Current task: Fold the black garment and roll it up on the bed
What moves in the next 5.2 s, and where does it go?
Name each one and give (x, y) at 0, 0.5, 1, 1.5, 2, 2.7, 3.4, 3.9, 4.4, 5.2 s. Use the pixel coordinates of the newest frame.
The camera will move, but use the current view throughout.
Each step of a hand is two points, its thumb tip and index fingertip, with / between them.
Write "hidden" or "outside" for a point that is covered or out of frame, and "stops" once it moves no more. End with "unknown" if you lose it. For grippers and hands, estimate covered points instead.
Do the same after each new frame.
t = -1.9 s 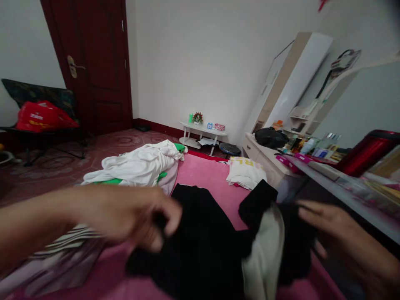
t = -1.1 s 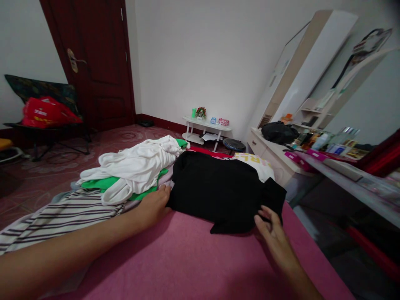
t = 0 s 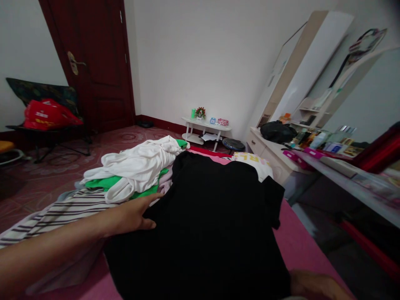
black long-sleeved garment: (209, 229) (219, 226) (223, 215) (219, 212) (223, 208) (213, 215) (205, 213) (206, 213) (207, 217) (215, 218)
left hand: (152, 225)/(163, 196) (207, 201)/(208, 193) (213, 194)/(212, 184) (214, 194)/(212, 184) (214, 194)/(212, 184) (210, 193)/(212, 186) (179, 167)/(177, 169) (178, 135)/(176, 136) (247, 181)/(249, 172) (158, 260)/(163, 247)

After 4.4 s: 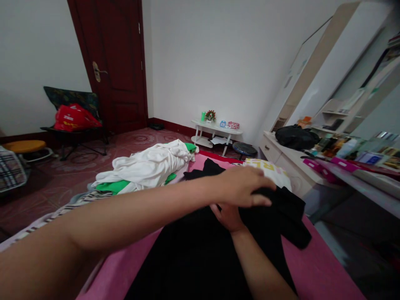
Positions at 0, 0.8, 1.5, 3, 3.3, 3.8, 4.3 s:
black long-sleeved garment: (216, 235) (224, 234) (233, 229) (237, 220) (232, 216) (228, 212) (228, 214)
left hand: (263, 197)/(266, 186) (160, 278)/(167, 261) outside (214, 200)/(219, 199) (209, 196)/(216, 195) (207, 196)/(214, 192) (207, 197)/(212, 193)
right hand: (213, 202)/(209, 201) (252, 189)/(260, 186) (239, 191)/(246, 185) unknown

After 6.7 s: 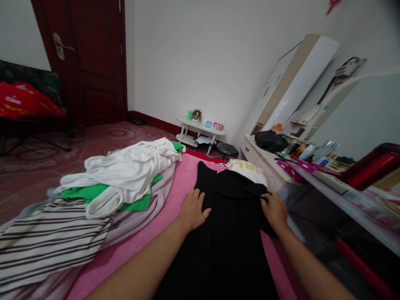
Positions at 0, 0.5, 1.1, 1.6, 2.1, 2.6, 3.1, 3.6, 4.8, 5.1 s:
black long-sleeved garment: (225, 229) (224, 228) (225, 229) (223, 227) (225, 229) (219, 233) (221, 222) (216, 228) (214, 248) (214, 248)
left hand: (210, 208)/(205, 195) (208, 208)/(209, 198) (208, 206)/(209, 198) (200, 189)/(203, 196) (201, 199)/(202, 188) (201, 199)/(204, 193) (201, 199)/(204, 194) (201, 200)/(205, 195) (192, 213)/(204, 200) (176, 255)/(210, 239)
right hand: (262, 199)/(261, 194) (273, 175)/(276, 179) (305, 180)/(312, 178) outside unknown

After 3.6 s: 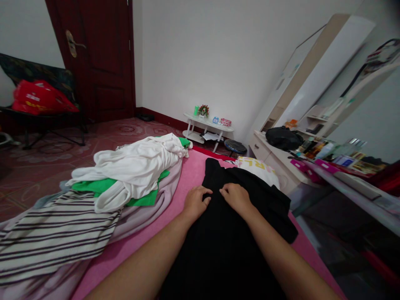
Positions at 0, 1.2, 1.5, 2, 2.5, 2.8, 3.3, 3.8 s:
black long-sleeved garment: (225, 229) (222, 250) (222, 250) (224, 255) (227, 253) (231, 261) (239, 258) (230, 267)
left hand: (209, 199)/(213, 194) (200, 212)/(212, 199) (183, 255)/(220, 241) (206, 215)/(205, 211) (216, 224)/(215, 224) (207, 279)/(231, 283) (203, 239)/(211, 233) (199, 251)/(205, 251)
right hand: (222, 189)/(223, 192) (234, 207)/(228, 203) (233, 208)/(228, 204) (243, 218)/(239, 202) (236, 218)/(231, 205) (237, 233)/(231, 221) (207, 258)/(210, 241) (221, 255)/(214, 236)

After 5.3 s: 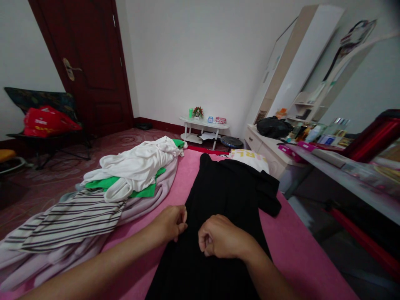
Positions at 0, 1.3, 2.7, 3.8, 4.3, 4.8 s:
black long-sleeved garment: (219, 212) (227, 218) (219, 221) (209, 207) (211, 199) (209, 196)
left hand: (188, 224)/(186, 221) (220, 201)/(218, 190) (217, 202)/(217, 191) (184, 178)/(189, 179) stops
right hand: (210, 250)/(206, 253) (271, 195)/(277, 194) (257, 257)/(260, 229) (230, 176)/(225, 168) (229, 160)/(230, 152) unknown

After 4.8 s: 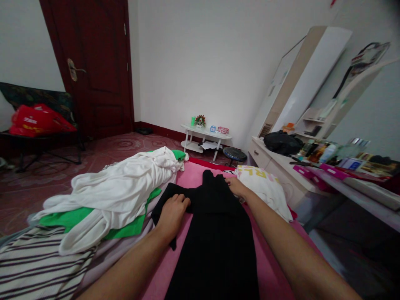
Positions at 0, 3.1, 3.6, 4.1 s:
black long-sleeved garment: (216, 235) (227, 264) (234, 272) (217, 251)
left hand: (183, 207)/(188, 208) outside outside outside

